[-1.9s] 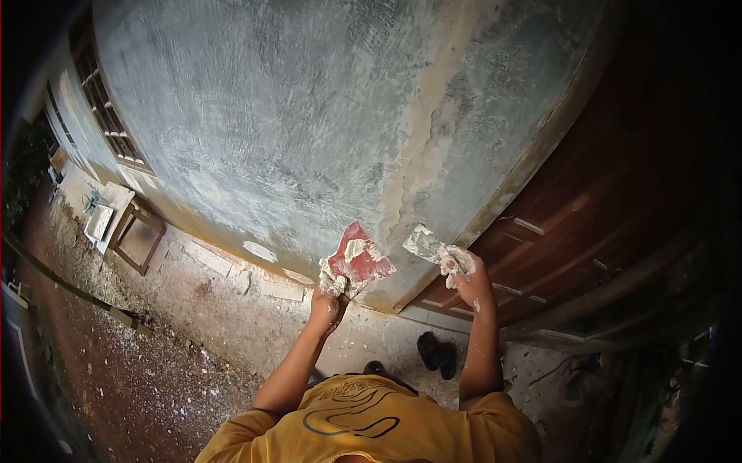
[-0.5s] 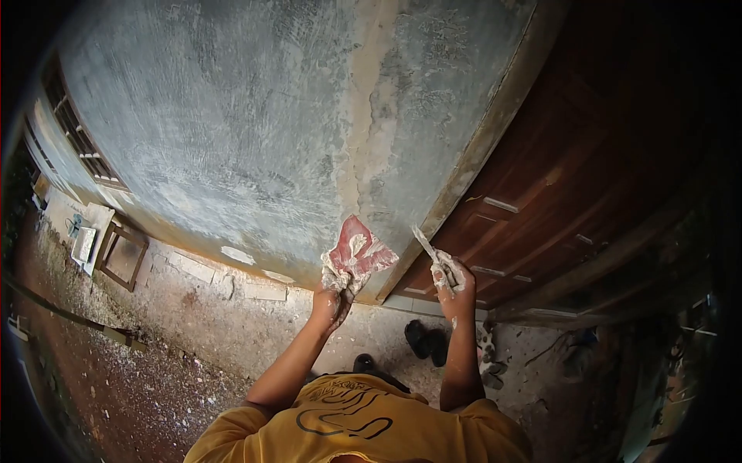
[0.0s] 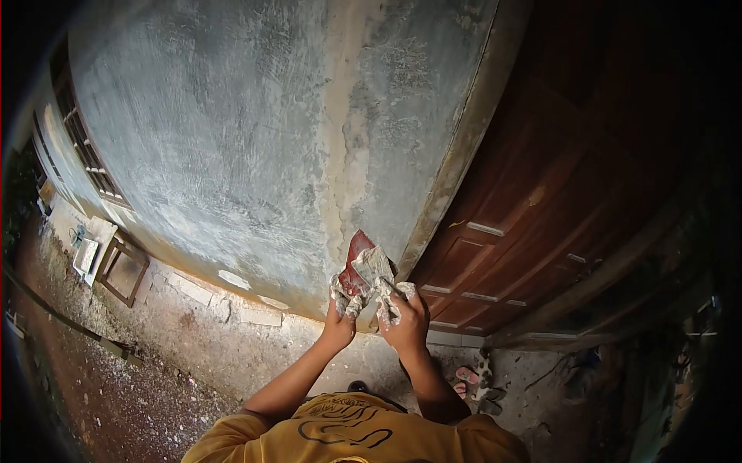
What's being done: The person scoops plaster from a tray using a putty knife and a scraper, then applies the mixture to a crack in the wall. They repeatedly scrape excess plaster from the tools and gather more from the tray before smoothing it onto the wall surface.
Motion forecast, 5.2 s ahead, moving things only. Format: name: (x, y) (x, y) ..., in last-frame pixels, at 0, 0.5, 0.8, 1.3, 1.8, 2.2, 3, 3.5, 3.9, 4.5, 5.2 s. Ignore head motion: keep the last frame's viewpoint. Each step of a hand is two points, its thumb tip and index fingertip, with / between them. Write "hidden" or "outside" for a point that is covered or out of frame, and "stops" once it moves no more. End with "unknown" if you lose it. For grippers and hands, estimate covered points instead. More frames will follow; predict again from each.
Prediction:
wide red scraper: (354, 271) (326, 255) (282, 243) (262, 211) (260, 215) (259, 219) (281, 230) (294, 235) (298, 232) (291, 233) (289, 235)
metal putty knife: (377, 272) (441, 154) outside hidden hidden hidden (350, 20) (338, 130) (348, 66) (369, 53) (354, 44)
left hand: (354, 305)/(348, 282) (323, 288)/(311, 260) (278, 275)/(268, 245) (266, 231)/(258, 205) unknown
right hand: (385, 308)/(390, 297) (440, 188)/(445, 166) outside unknown

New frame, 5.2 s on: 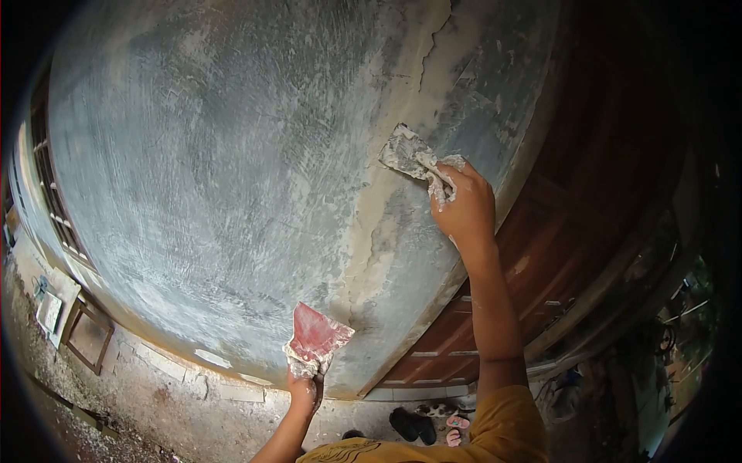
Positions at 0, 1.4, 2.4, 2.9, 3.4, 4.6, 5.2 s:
wide red scraper: (314, 338) (325, 343) (317, 346) (322, 344) (327, 342) (326, 349) (323, 348)
metal putty knife: (414, 157) (440, 175) (394, 201) (398, 190) (426, 160) (428, 165) (423, 170)
right hand: (437, 185)/(437, 167) (459, 197)/(463, 180) (393, 232)/(399, 219) (421, 212)/(421, 195) (451, 178)/(452, 162) (451, 185)/(453, 171) (447, 195)/(449, 177)

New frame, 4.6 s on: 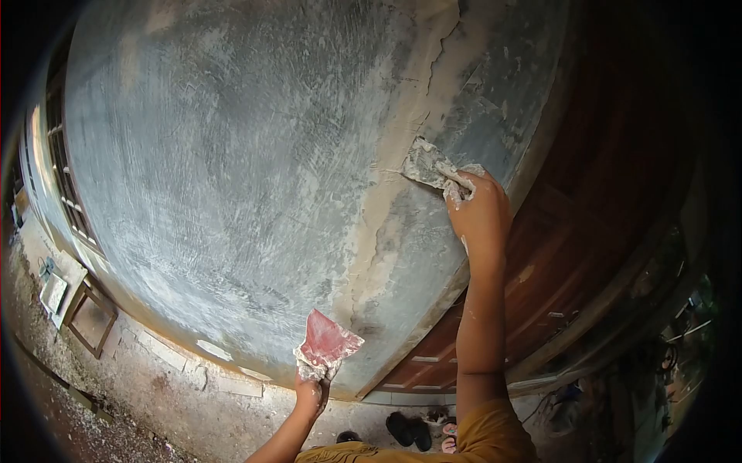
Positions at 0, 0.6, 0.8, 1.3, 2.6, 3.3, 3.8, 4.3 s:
metal putty knife: (432, 167) (427, 171) (415, 175) (465, 150) (431, 128) (497, 44) (383, 262) (372, 360)
left hand: (321, 367)/(312, 345) (319, 367)/(311, 345) (321, 368)/(314, 346) (321, 371)/(315, 346) (321, 368)/(314, 343) (325, 367)/(320, 345) (318, 371)/(313, 353) (306, 370)/(299, 353)
right hand: (454, 187)/(457, 173) (450, 196)/(453, 179) (440, 195)/(444, 180) (481, 172)/(485, 154) (435, 165)/(445, 147) (496, 66)/(500, 57) (379, 288)/(383, 281) (381, 375)/(394, 357)

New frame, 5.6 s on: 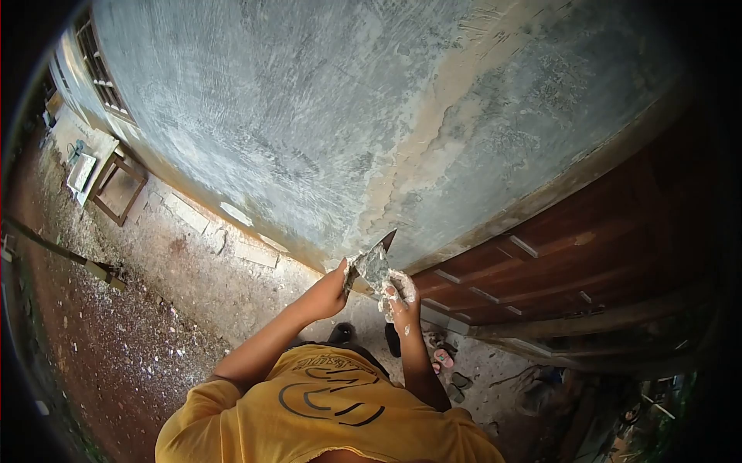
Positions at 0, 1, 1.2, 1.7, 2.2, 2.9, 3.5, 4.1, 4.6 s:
wide red scraper: (364, 257) (354, 253) (356, 248) (341, 233) (338, 220) (342, 224) (335, 230) (291, 207) (180, 183)
metal putty knife: (376, 270) (369, 261) (367, 265) (377, 261) (369, 273) (364, 257) (380, 230) (338, 205) (201, 189)
left hand: (342, 290)/(351, 258) (335, 283)/(342, 251) (333, 282)/(339, 248) (331, 267)/(329, 237) (328, 255)/(325, 232) (335, 268)/(333, 245) (329, 265)/(328, 247) (292, 238)/(287, 223) (176, 210)/(176, 196)
right hand: (387, 287)/(388, 275) (380, 278)/(379, 269) (376, 279)/(375, 268) (387, 275)/(386, 266) (378, 293)/(378, 282) (370, 282)/(372, 271) (392, 254)/(391, 241) (347, 225)/(348, 216) (204, 204)/(210, 196)

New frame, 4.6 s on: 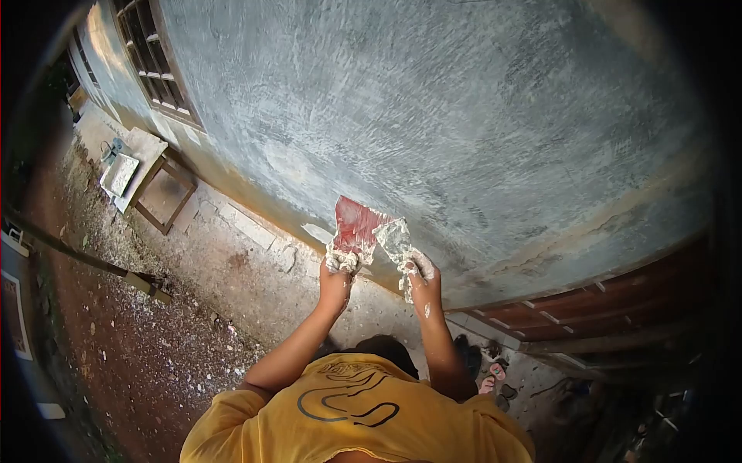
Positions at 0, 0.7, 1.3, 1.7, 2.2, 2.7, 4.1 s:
wide red scraper: (355, 229) (277, 204) (203, 198) (144, 181) (108, 175) (98, 156) (116, 185)
metal putty knife: (397, 243) (301, 208) (219, 172) (155, 156) (135, 137) (106, 144) (118, 163)
left hand: (351, 261)/(348, 244) (280, 235)/(273, 221) (196, 222)/(194, 207) (137, 198)/(139, 191) (107, 188)/(105, 184) (101, 160)/(98, 161) (112, 190)/(109, 198)
right hand: (407, 263)/(407, 252) (314, 221)/(314, 214) (232, 166)/(224, 166) (164, 151)/(159, 147) (139, 142)/(138, 138) (111, 141)/(109, 143) (119, 164)/(119, 162)

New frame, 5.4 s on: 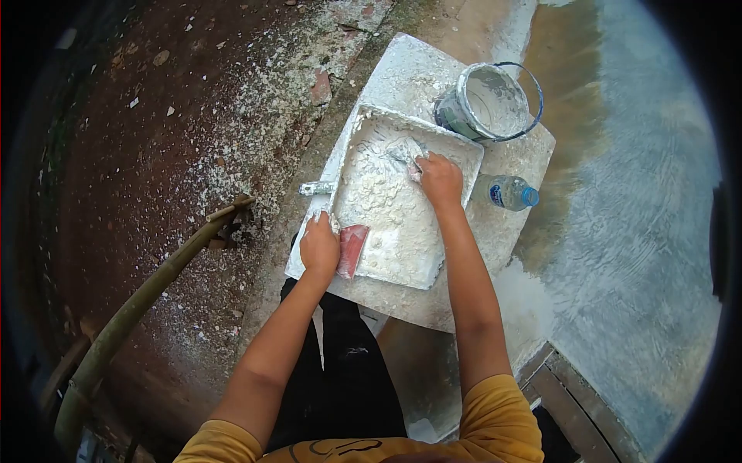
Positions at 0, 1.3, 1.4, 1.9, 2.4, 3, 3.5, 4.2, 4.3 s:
metal putty knife: (408, 156) (420, 162) (436, 167) (426, 180) (446, 180) (450, 178) (460, 187) (418, 172) (418, 170)
right hand: (426, 166)/(420, 161) (413, 175)/(429, 167) (424, 179)/(439, 172) (423, 193)/(435, 189) (442, 194)/(455, 189) (444, 186)/(457, 184) (456, 207)/(473, 191) (420, 185)/(426, 165) (426, 184)/(430, 166)

